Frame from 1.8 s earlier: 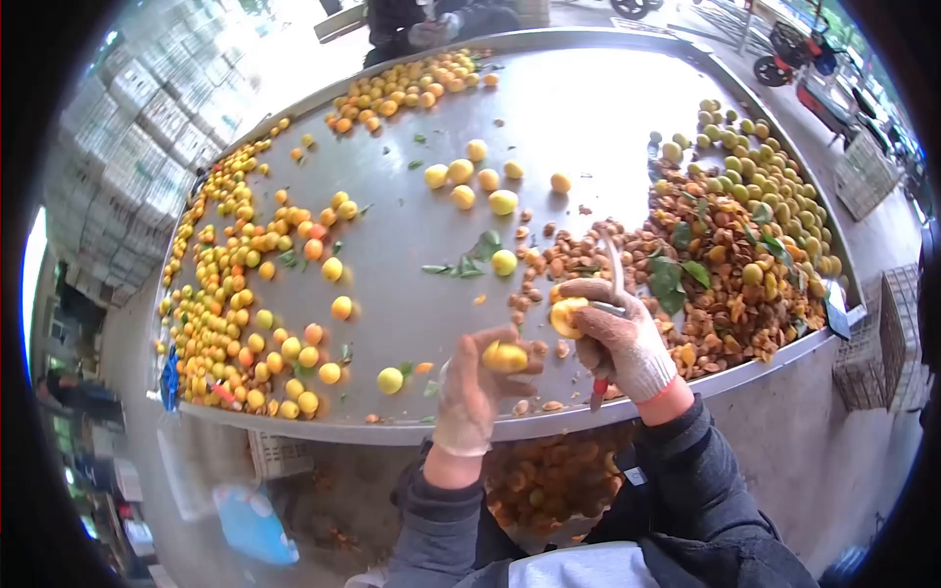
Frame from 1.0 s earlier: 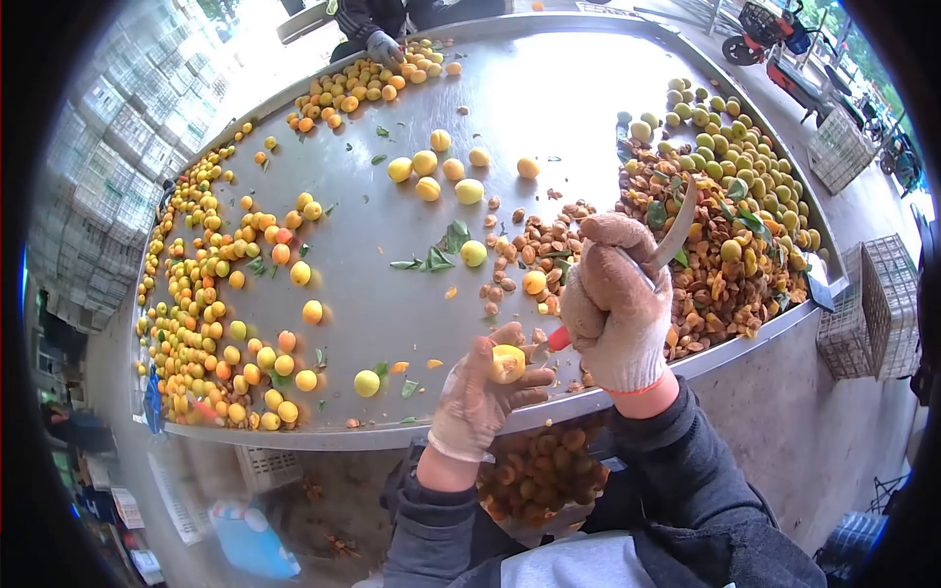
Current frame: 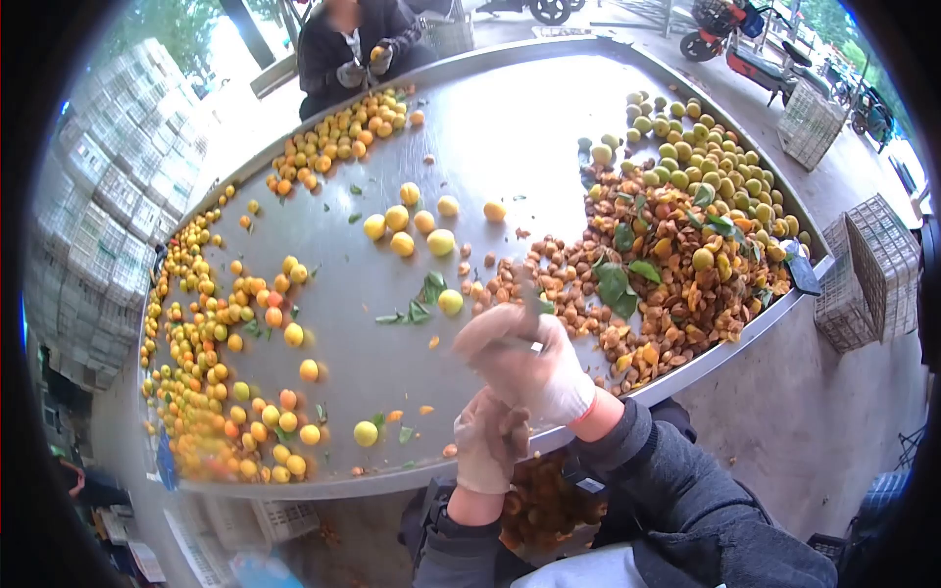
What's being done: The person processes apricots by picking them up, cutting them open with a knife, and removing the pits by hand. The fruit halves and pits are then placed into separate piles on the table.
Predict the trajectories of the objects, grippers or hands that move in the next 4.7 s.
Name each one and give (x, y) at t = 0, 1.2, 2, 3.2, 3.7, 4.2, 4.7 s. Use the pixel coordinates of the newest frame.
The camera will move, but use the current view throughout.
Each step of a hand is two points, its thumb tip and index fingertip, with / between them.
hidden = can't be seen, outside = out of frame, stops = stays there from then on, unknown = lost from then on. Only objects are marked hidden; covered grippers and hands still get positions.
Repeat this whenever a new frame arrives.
curved knife with red handle: (529, 331) (468, 425) (563, 318) (497, 489) (483, 371) (489, 388) (485, 396)
apricot half with pit: hidden hidden (481, 403) hidden (434, 400) (432, 405) (429, 409)
left hand: (477, 410)/(506, 385) (535, 422)/(524, 390) (501, 388)/(497, 359) (532, 389)/(520, 364) (553, 385)/(535, 354) (473, 419)/(463, 375) (386, 389)/(419, 362)
right hand: (486, 351)/(467, 339) (450, 441)/(425, 442) (512, 332)/(501, 314) (480, 495)/(446, 482) (459, 400)/(465, 401) (462, 417)/(458, 421) (460, 425)/(447, 403)

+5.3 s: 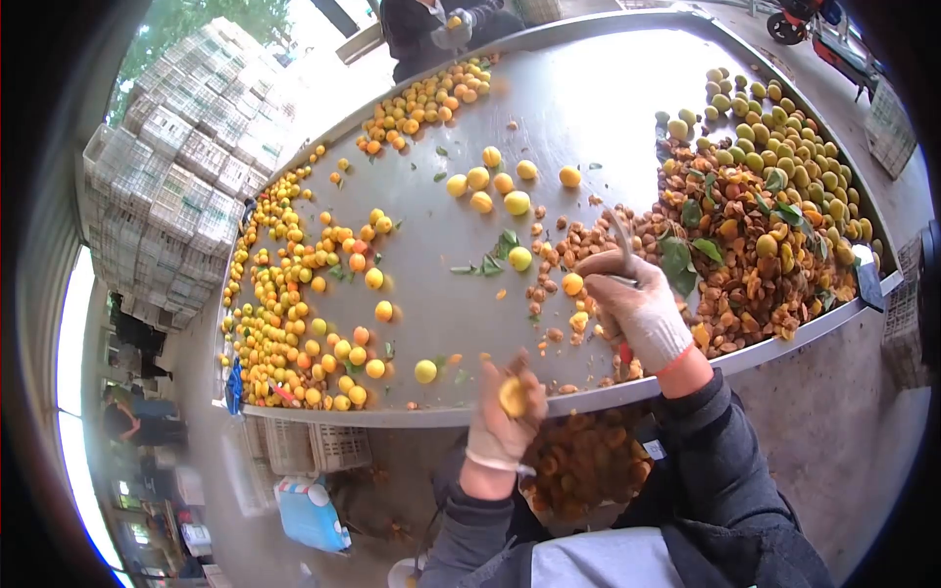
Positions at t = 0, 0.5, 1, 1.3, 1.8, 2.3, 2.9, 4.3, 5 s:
curved knife with red handle: (628, 273) (530, 374) (514, 398) (585, 302) (653, 254) (675, 267) (562, 316) (521, 346) (553, 291)
yellow-orange apricot: (481, 201) (481, 201) (481, 201) (481, 201) (481, 201) (489, 211) (504, 287) (503, 327) (500, 324)
left hand: (492, 371)/(533, 366) (493, 363)/(505, 340) (496, 387)/(484, 360) (568, 454)/(562, 420) (467, 211)/(464, 198) (492, 211)/(483, 203) (508, 300)/(500, 265) (520, 344)/(503, 303) (489, 321)/(507, 303)
right hand: (592, 279)/(586, 273) (525, 397)/(524, 380) (515, 402)/(510, 390) (551, 322)/(556, 321) (615, 261)/(614, 269) (641, 264)/(620, 264) (549, 330)/(547, 320) (508, 367)/(505, 363) (535, 313)/(530, 308)

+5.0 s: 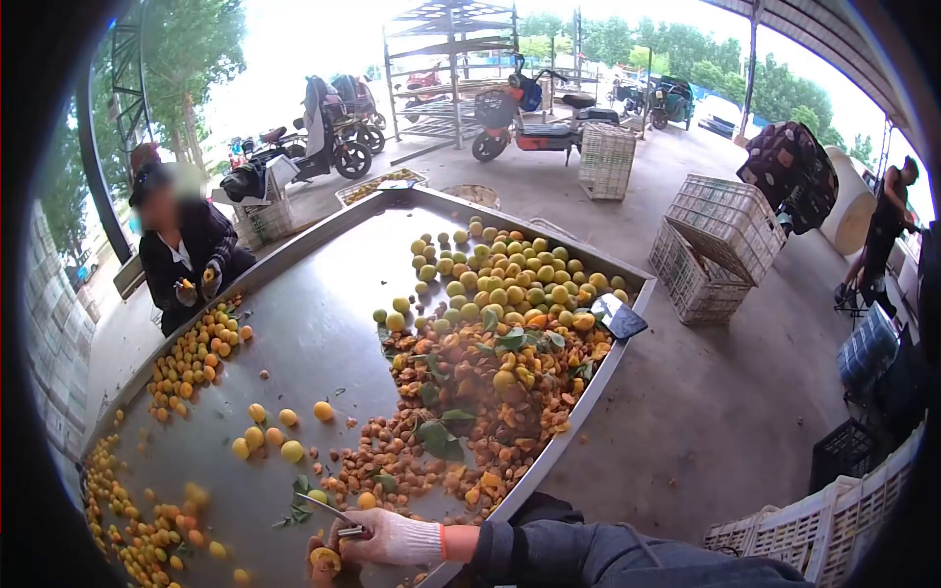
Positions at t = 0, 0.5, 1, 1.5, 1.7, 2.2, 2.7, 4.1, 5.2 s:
curved knife with red handle: (346, 520) (355, 488) (393, 483) (373, 498) (356, 490) (354, 502) (361, 490) (380, 461) (386, 461)
yellow-orange apricot: (325, 560) (350, 559) (373, 557) (380, 561) (389, 568) (392, 571) (371, 573) (389, 568) hidden
left hand: (314, 562)/(320, 542) (320, 556)/(336, 548) (337, 546)/(370, 534) (350, 546)/(373, 542) (359, 544)/(379, 543) (375, 550)/(372, 538) (368, 555)/(372, 555) (393, 567)/(376, 558) (299, 461)/(282, 447)
right hand: (342, 543)/(338, 539) (343, 508)/(337, 504) (359, 492)/(352, 482) (341, 514)/(330, 506) (337, 511)/(325, 507) (333, 518)/(322, 514) (344, 500)/(333, 495) (355, 475)/(353, 464) (362, 475)/(356, 470)

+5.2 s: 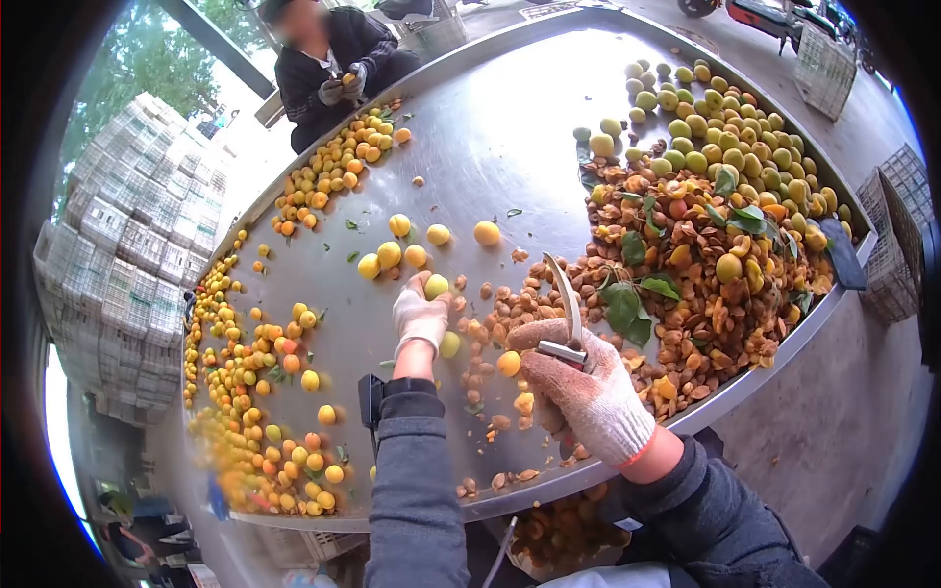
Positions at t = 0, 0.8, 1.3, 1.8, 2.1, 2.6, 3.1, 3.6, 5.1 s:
curved knife with red handle: (572, 345) (469, 453) (473, 452) (484, 457) (494, 456) (477, 430) (473, 443) (483, 452) (486, 461)
yellow-green apricot: (435, 287) (403, 439) (412, 449) (420, 468) (415, 469) (433, 466) (414, 469) (425, 473) (405, 479)
left hand: (438, 293)/(421, 272) (390, 442)/(409, 405) (419, 455)/(422, 412) (440, 470)/(430, 423) (447, 491)/(408, 424) (466, 469)/(412, 426) (455, 467)/(412, 438) (461, 479)/(425, 442) (422, 486)/(431, 435)
right hand: (530, 359)/(520, 344) (457, 475)/(445, 461) (462, 463)/(455, 454) (464, 474)/(457, 469) (469, 463)/(451, 462) (471, 459)/(458, 450) (468, 462)/(463, 457) (475, 488)/(473, 479) (463, 470)/(449, 462)

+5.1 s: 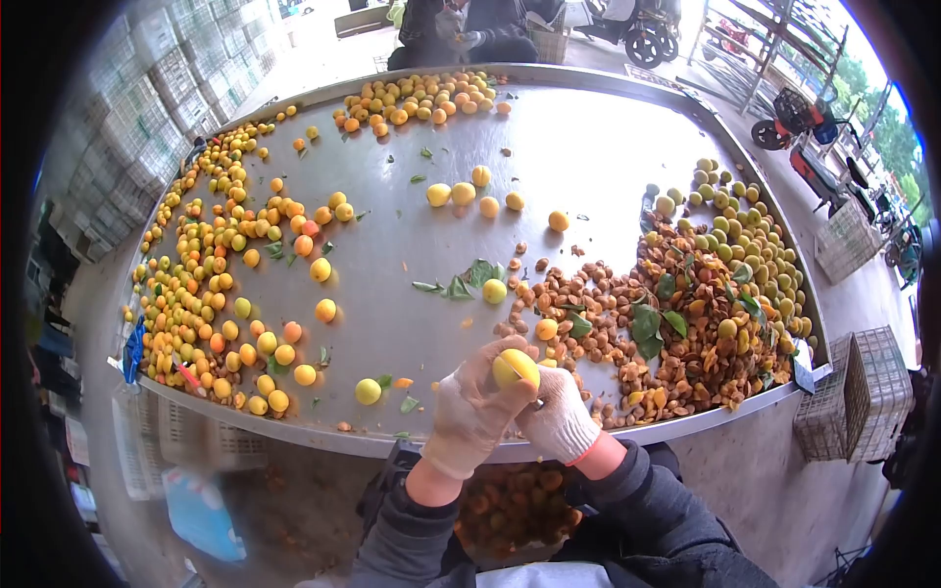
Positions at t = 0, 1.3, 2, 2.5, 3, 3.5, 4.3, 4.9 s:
yellow-green apricot: (515, 372) (510, 380) (509, 377) (501, 355) (515, 384) (507, 365) (505, 372) (523, 364)
left hand: (535, 381)/(524, 345) (549, 404)/(518, 345) (544, 391)/(517, 348) (512, 355)/(503, 324) (559, 412)/(525, 364) (520, 369)/(499, 333) (541, 396)/(509, 342) (541, 389)/(518, 323)
right hand: (504, 400)/(496, 388) (504, 414)/(497, 398) (506, 406)/(500, 398) (506, 401)/(501, 376) (517, 448)/(503, 444) (514, 402)/(504, 390) (498, 438)/(489, 436) (523, 406)/(519, 401)

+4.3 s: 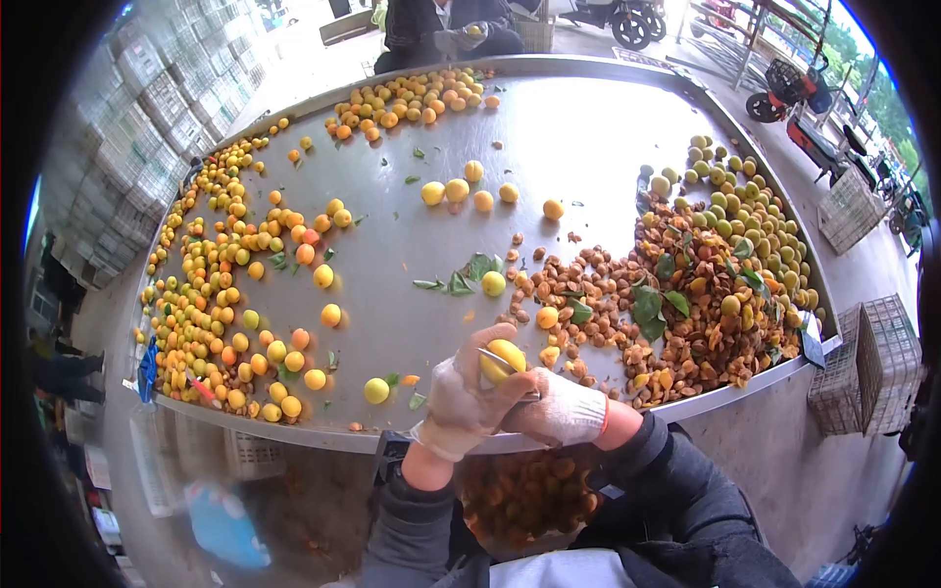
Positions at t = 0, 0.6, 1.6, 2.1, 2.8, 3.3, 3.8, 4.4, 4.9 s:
curved knife with red handle: (525, 387) (547, 374) (541, 382) (521, 434) (539, 377) (539, 370) (534, 377) (517, 383) (569, 333)
yellow-green apricot: (501, 362) (519, 353) (517, 369) (515, 424) (515, 359) (511, 343) (516, 346) (492, 361) (526, 356)
left hand: (538, 383)/(504, 333) (539, 376)/(512, 312) (542, 382)/(525, 320) (542, 456)/(551, 428) (504, 346)/(501, 326) (519, 350)/(514, 328) (530, 358)/(525, 329) (521, 374)/(511, 356) (542, 355)/(511, 321)
right hand: (499, 427)/(491, 426) (524, 395)/(519, 390) (514, 408)/(505, 395) (517, 486)/(494, 484) (519, 396)/(514, 395) (530, 383)/(521, 379) (524, 382)/(518, 373) (509, 431)/(488, 416) (539, 348)/(531, 338)

